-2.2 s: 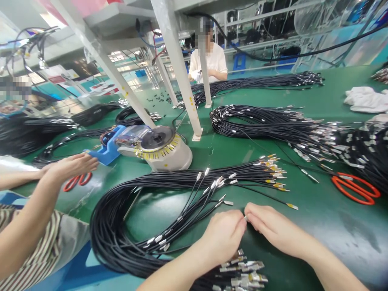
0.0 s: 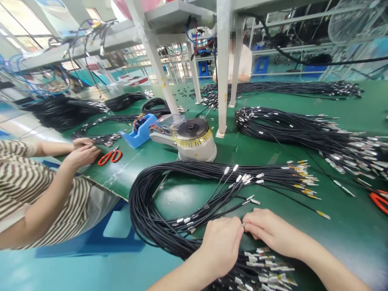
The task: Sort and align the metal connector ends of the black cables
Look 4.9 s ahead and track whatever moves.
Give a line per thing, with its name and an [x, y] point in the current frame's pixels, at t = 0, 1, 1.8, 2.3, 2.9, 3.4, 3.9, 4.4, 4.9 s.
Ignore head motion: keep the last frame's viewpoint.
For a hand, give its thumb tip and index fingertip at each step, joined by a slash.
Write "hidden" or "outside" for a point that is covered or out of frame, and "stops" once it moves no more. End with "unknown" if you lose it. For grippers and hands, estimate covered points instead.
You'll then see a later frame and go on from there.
U-shaped bundle of black cables with metal connectors: [161, 214] [160, 213] [164, 213] [166, 213] [165, 208] [170, 205] [176, 209] [164, 228] [167, 216]
left hand: [240, 227]/[239, 238] [173, 218]/[183, 225] [254, 251]/[255, 240] [258, 237]/[259, 243] [261, 232]/[259, 250] [263, 232]/[259, 250] [208, 211]/[216, 219] [223, 194]/[222, 175] [262, 243]/[258, 244]
right hand: [246, 223]/[255, 240] [267, 248]/[270, 258] [283, 242]/[269, 246] [273, 234]/[273, 248] [268, 231]/[271, 247] [266, 231]/[273, 248] [276, 239]/[275, 245] [269, 239]/[268, 243] [270, 230]/[273, 243]

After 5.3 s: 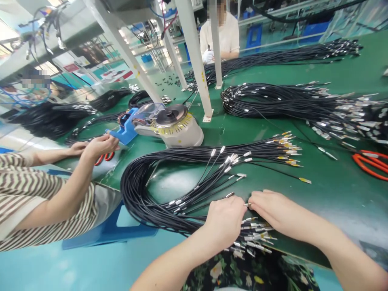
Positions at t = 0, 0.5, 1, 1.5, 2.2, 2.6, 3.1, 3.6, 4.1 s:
U-shaped bundle of black cables with metal connectors: [153, 192] [153, 190] [151, 195] [151, 194] [157, 186] [156, 189] [152, 202] [152, 201] [157, 189]
left hand: [243, 207]/[240, 214] [244, 205]/[243, 215] [211, 181]/[216, 184] [247, 215]/[245, 210] [246, 209]/[245, 220] [248, 207]/[248, 220] [121, 181]/[136, 179] [258, 218]/[262, 208] [257, 202]/[254, 210]
right hand: [251, 204]/[256, 217] [253, 204]/[258, 217] [255, 215]/[254, 219] [252, 207]/[260, 217] [251, 209]/[261, 221] [249, 208]/[260, 220] [273, 216]/[275, 223] [272, 202]/[278, 214] [266, 196]/[266, 207]

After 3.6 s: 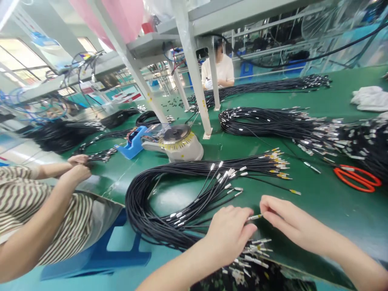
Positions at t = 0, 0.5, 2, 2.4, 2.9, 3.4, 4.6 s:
U-shaped bundle of black cables with metal connectors: [158, 209] [161, 199] [161, 208] [155, 214] [154, 212] [154, 204] [154, 212]
left hand: [252, 226]/[256, 217] [252, 212]/[249, 220] [129, 188]/[137, 182] [224, 200]/[216, 174] [231, 219]/[233, 225] [234, 217]/[236, 225] [142, 191]/[148, 186]
right hand: [263, 209]/[269, 220] [259, 205]/[261, 217] [251, 235]/[259, 246] [243, 217]/[247, 227] [239, 208]/[243, 220] [240, 210]/[249, 225] [258, 227]/[259, 234]

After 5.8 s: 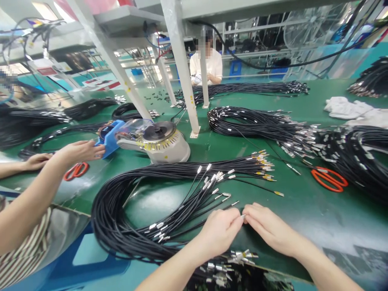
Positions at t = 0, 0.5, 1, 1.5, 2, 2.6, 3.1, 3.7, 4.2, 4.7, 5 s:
U-shaped bundle of black cables with metal connectors: [132, 214] [134, 214] [114, 237] [129, 220] [131, 220] [137, 211] [132, 214] [120, 230] [130, 221] [134, 216] [135, 213]
left hand: [241, 217]/[233, 228] [239, 213]/[237, 228] [119, 209]/[133, 205] [222, 225]/[219, 197] [235, 234]/[233, 246] [237, 231]/[235, 244] [186, 216]/[195, 220] [17, 230]/[55, 210] [165, 215]/[154, 181] [239, 224]/[239, 231] [238, 222]/[239, 233]

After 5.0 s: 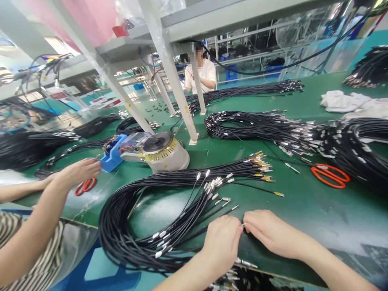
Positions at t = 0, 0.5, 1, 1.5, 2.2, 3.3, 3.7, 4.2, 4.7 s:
U-shaped bundle of black cables with metal connectors: [136, 222] [136, 222] [132, 226] [122, 234] [136, 224] [126, 232] [136, 228] [130, 228] [135, 221]
left hand: [238, 225]/[240, 237] [238, 228]/[241, 240] [214, 213]/[222, 221] [157, 191]/[164, 183] [239, 237]/[240, 245] [153, 179]/[160, 178] [206, 196]/[202, 177] [218, 220]/[215, 190] [188, 218]/[201, 195]
right hand: [245, 223]/[251, 237] [244, 227]/[252, 242] [252, 253]/[255, 252] [251, 244]/[258, 256] [247, 232]/[253, 246] unknown

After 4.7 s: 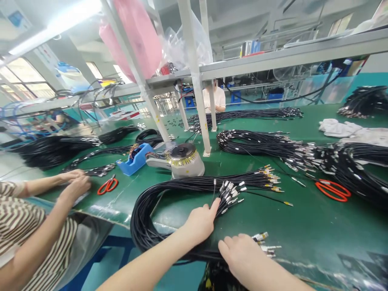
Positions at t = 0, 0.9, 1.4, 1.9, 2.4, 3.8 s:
U-shaped bundle of black cables with metal connectors: [162, 218] [199, 201] [177, 208] [169, 207] [172, 206] [173, 203]
left hand: [207, 222]/[218, 201] [223, 198]/[217, 181] [245, 209]/[243, 207] [245, 203]/[246, 203] [248, 208]/[250, 209] [226, 184]/[232, 189]
right hand: [233, 256]/[227, 259] [267, 217]/[265, 210] [272, 211]/[266, 211] [260, 202]/[260, 208] [258, 201]/[259, 210] [252, 211]/[250, 213]

